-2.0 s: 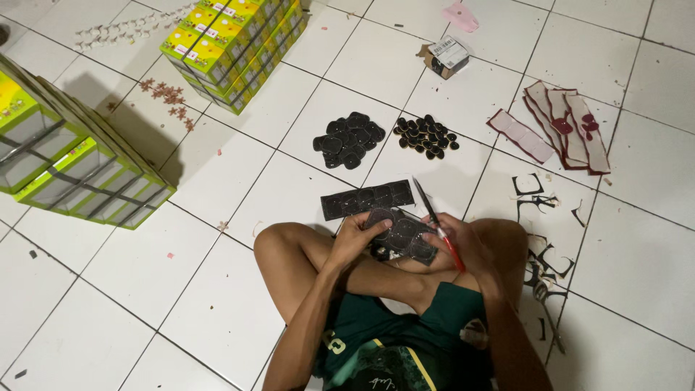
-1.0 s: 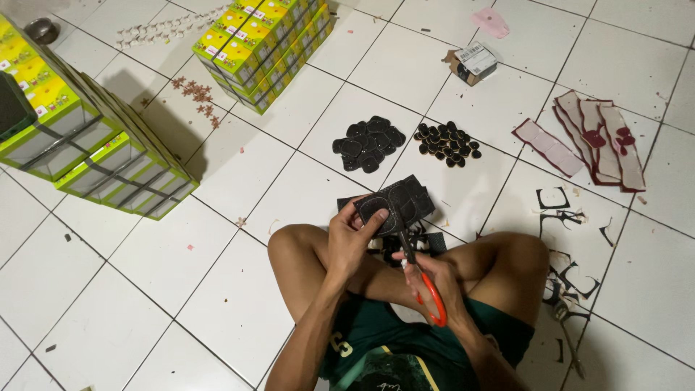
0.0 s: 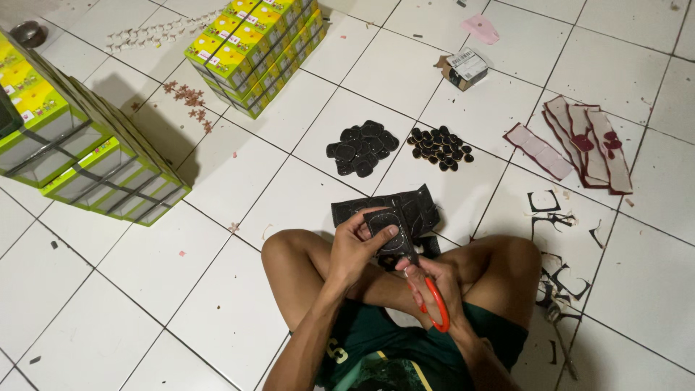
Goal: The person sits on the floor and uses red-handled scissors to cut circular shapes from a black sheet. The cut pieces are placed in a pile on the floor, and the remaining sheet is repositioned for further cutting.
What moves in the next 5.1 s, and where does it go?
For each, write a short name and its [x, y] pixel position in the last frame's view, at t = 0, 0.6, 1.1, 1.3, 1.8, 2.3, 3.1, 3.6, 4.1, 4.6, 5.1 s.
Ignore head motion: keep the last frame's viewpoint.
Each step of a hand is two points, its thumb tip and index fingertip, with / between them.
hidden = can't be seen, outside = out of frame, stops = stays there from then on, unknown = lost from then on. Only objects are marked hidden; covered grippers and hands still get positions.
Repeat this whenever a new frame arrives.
black patterned sheet: [416, 212] [423, 230] stops
left hand: [393, 229]/[391, 212] [394, 230]/[391, 214] [397, 228]/[396, 221] [398, 229]/[398, 221] [399, 232]/[395, 210] [399, 232]/[392, 197] [390, 220]/[388, 207] [393, 228]/[392, 215] [393, 231]/[393, 216] [398, 241]/[402, 226] [392, 244]/[400, 227]
right hand: [408, 267]/[398, 270] [418, 262]/[408, 275] [406, 262]/[403, 260] [407, 261]/[403, 260] [414, 263]/[404, 259] [417, 264]/[407, 261] [402, 256]/[395, 250] [406, 257]/[395, 255] [407, 261]/[402, 267] [413, 260]/[406, 260] [414, 265]/[405, 262]

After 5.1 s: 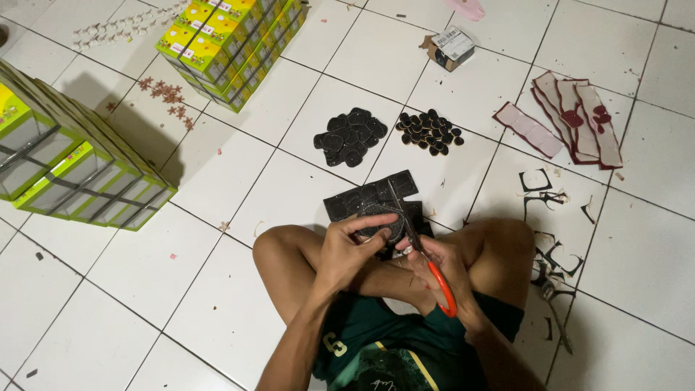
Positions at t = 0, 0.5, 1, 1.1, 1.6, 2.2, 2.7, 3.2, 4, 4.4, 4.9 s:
small black piece with oval outline: [381, 223] [373, 208] [375, 208] [376, 208] [378, 210] [377, 212] [384, 224] [380, 223] [370, 212] [367, 208] [372, 215]
left hand: [386, 234]/[393, 217] [387, 221]/[379, 202] [389, 221]/[384, 201] [389, 221]/[384, 200] [390, 223]/[388, 201] [386, 221]/[385, 204] [391, 230]/[393, 213] [386, 231]/[392, 214] [373, 231]/[389, 218] [379, 213]/[374, 198] [389, 220]/[384, 205]

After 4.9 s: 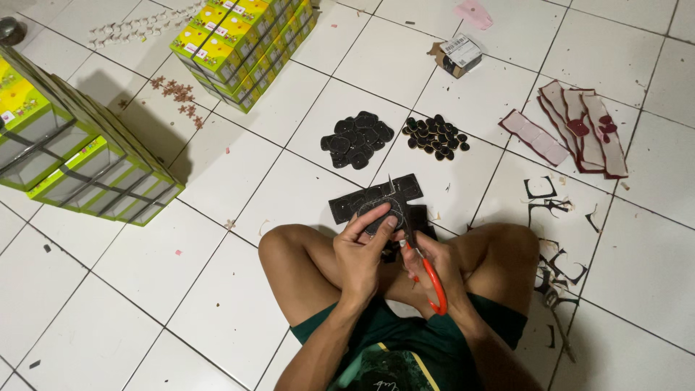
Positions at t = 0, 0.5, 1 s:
right hand: [406, 250]/[395, 243] [409, 249]/[400, 246] [411, 248]/[406, 252]

